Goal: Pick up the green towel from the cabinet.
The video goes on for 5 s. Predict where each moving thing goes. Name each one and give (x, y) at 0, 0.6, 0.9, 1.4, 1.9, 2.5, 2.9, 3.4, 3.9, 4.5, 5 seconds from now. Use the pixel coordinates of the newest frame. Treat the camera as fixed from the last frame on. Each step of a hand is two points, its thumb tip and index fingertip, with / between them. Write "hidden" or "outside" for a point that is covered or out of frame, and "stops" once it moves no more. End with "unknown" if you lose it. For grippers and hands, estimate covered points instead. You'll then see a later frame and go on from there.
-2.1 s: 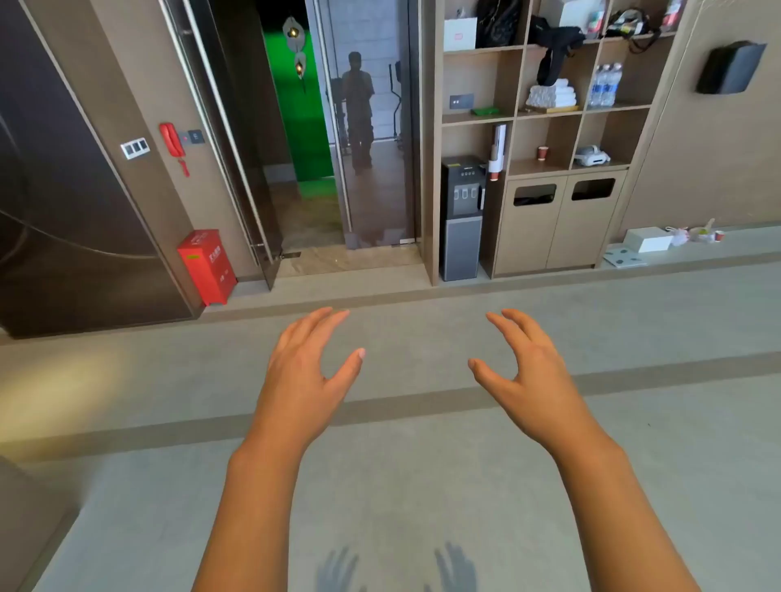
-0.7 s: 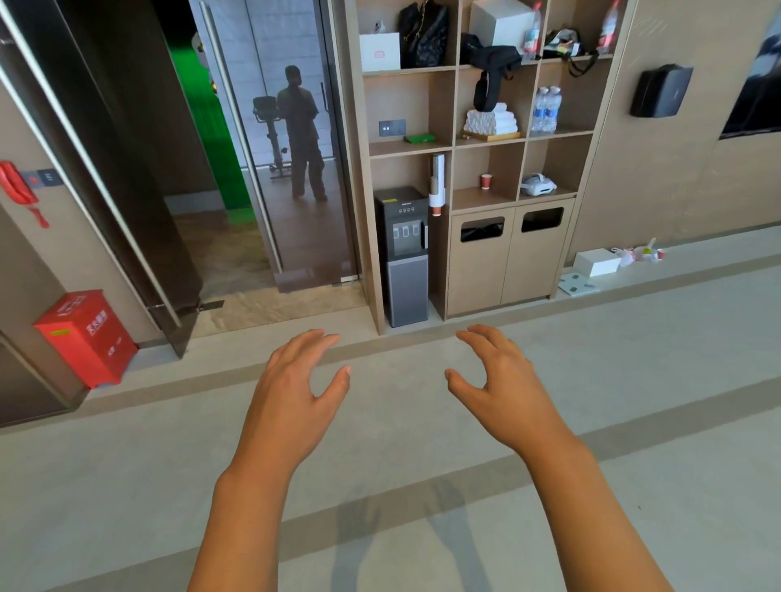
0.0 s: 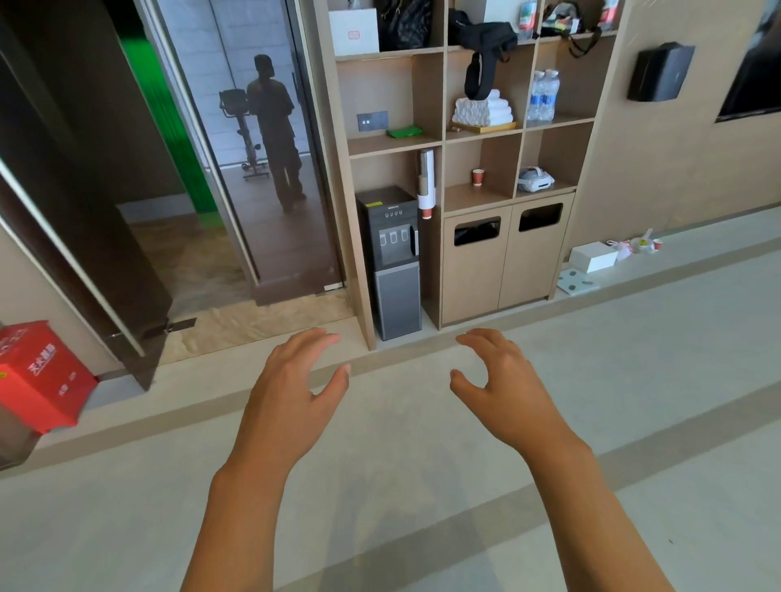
left hand: (342, 367)/(340, 336) (289, 284)/(293, 266) (302, 261)/(305, 247) (368, 211)/(369, 202) (400, 194)/(404, 188) (395, 171)/(397, 166) (390, 163)/(392, 158) (392, 152)/(392, 148) (410, 142)/(411, 139) (407, 129)/(407, 125) (397, 117)/(397, 113)
right hand: (453, 369)/(459, 336) (368, 287)/(377, 265) (372, 263)/(377, 244) (424, 215)/(426, 200) (451, 202)/(455, 192) (436, 172)/(440, 164) (425, 163)/(428, 156) (427, 149)/(429, 142) (437, 147)/(436, 140) (425, 133)/(422, 127) (408, 127)/(407, 121)

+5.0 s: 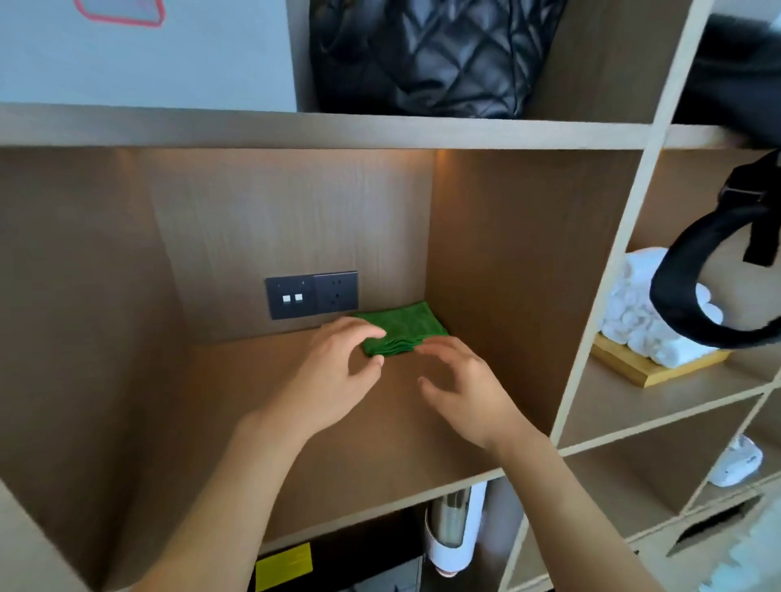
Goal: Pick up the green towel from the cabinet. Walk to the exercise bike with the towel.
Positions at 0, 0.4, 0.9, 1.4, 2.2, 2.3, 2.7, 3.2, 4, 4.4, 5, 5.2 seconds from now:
green towel: (402, 328) (402, 328) (392, 327) (387, 368) (400, 408) (404, 419) (418, 472) (422, 541) hidden hidden hidden hidden
left hand: (377, 356)/(382, 331) (353, 362)/(357, 337) (355, 359)/(356, 339) (374, 378)/(371, 346) (394, 425)/(388, 395) (397, 439)/(391, 406) (415, 514)/(403, 461) outside/(404, 551) unknown
right hand: (420, 381)/(415, 349) (391, 346)/(394, 321) (383, 338)/(390, 324) (379, 377)/(381, 369) (415, 405)/(402, 383) (419, 416)/(404, 392) (447, 483)/(421, 438) (456, 549)/(436, 517) outside unknown

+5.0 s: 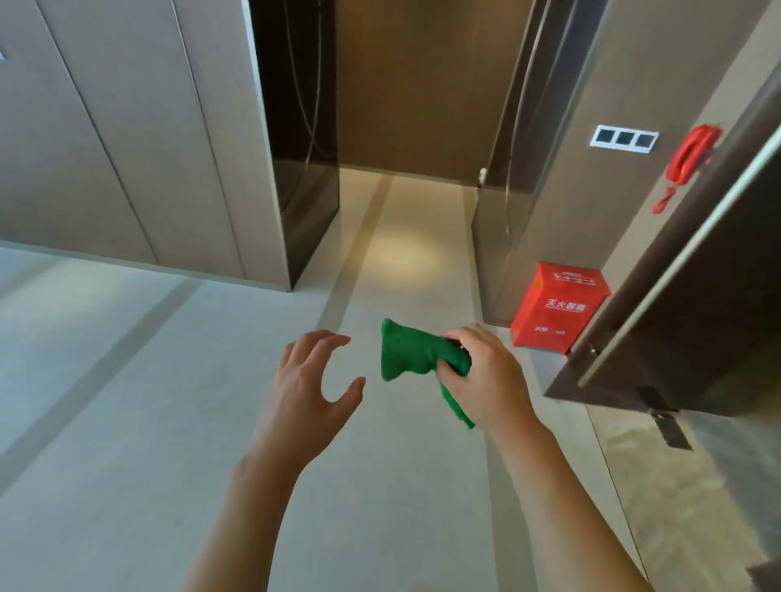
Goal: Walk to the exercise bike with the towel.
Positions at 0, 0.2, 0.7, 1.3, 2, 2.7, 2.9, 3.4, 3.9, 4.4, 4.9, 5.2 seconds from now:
green towel: (422, 354) (388, 323) (332, 300) (224, 304) outside outside outside outside outside outside outside outside
left hand: (362, 378)/(348, 342) (333, 355)/(315, 322) (283, 343)/(259, 315) (160, 345)/(126, 319) outside outside outside outside outside outside outside outside
right hand: (441, 364)/(440, 346) (406, 330)/(404, 315) (349, 302)/(346, 287) (245, 301)/(240, 289) outside outside outside outside outside outside outside outside

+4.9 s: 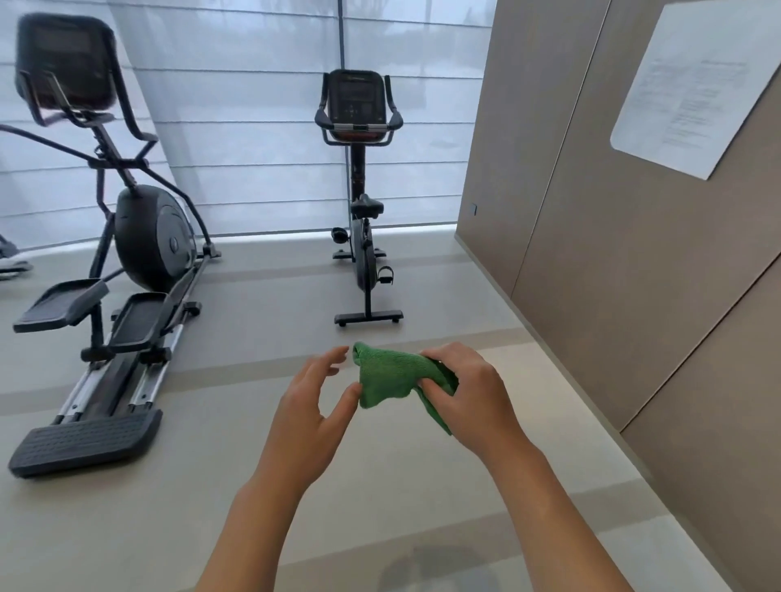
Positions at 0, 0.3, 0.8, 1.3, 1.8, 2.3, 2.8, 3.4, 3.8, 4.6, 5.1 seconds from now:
green towel: (398, 375) (443, 327) (481, 290) (424, 235) (316, 226) (279, 215) (320, 188) (360, 176) (354, 168) (347, 163) (362, 165)
left hand: (356, 385)/(348, 350) (414, 332)/(411, 303) (455, 287)/(458, 266) (401, 235)/(404, 221) (296, 231)/(294, 217) (260, 219)/(255, 206) (307, 191)/(302, 180) (355, 176)/(355, 167) (349, 168)/(350, 158) (340, 160)/(345, 153) (355, 160)/(362, 152)
right hand: (424, 381)/(416, 360) (463, 334)/(457, 316) (498, 300)/(494, 286) (436, 241)/(437, 221) (328, 228)/(324, 204) (292, 216)/(286, 209) (330, 189)/(325, 182) (368, 179)/(363, 172) (361, 172)/(358, 166) (352, 164)/(352, 158) (366, 165)/(362, 163)

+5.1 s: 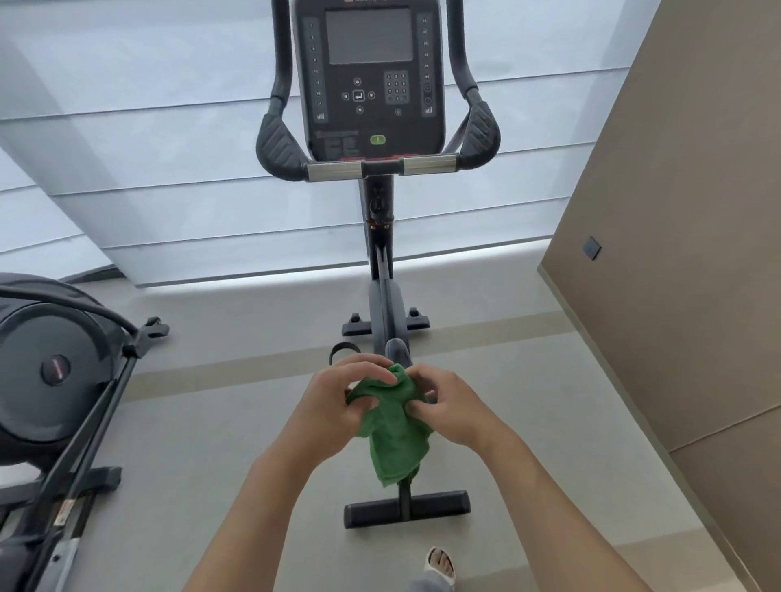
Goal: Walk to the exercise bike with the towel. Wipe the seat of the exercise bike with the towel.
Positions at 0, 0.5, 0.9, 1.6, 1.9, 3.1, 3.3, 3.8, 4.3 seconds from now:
green towel: (393, 422) (416, 402) (404, 374) (402, 368) (392, 346) (384, 380) (386, 382) (418, 392) (409, 372)
left hand: (368, 398)/(394, 384) (391, 397)/(398, 375) (369, 383)/(377, 368) (362, 412)/(371, 398) (357, 411)/(365, 398) (327, 399)/(337, 391) (332, 395)/(342, 388) (370, 415)/(382, 399) (372, 420)/(383, 400)
right hand: (409, 404)/(392, 383) (430, 391)/(425, 383) (417, 363)/(416, 346) (384, 375)/(408, 348) (378, 350)/(389, 329) (347, 406)/(359, 402) (356, 411)/(356, 398) (414, 411)/(409, 376) (410, 369)/(416, 355)

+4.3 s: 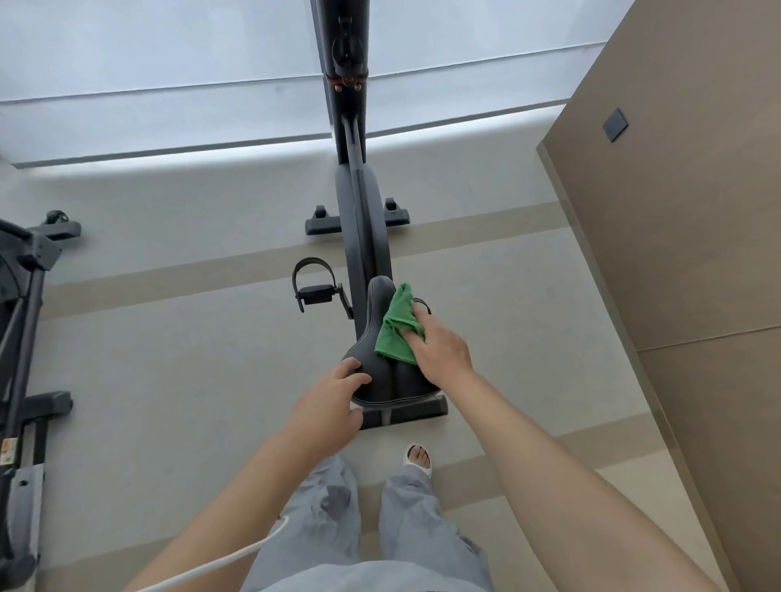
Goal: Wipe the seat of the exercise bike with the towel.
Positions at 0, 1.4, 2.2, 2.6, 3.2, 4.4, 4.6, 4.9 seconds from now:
green towel: (402, 327) (398, 331) (377, 320) (390, 332) (383, 317) (432, 375) (418, 381) (383, 365)
left hand: (356, 405)/(369, 373) (349, 419)/(369, 374) (352, 427)/(367, 376) (356, 428)/(362, 375) (353, 432)/(367, 377) (351, 438)/(369, 382) (331, 403)/(349, 373) (301, 380)/(318, 359)
right hand: (403, 326)/(410, 302) (393, 357)/(371, 321) (358, 345)/(352, 316) (345, 345)/(351, 322) (357, 334)/(358, 320) (433, 404)/(424, 358) (412, 424)/(396, 377) (353, 410)/(336, 376)

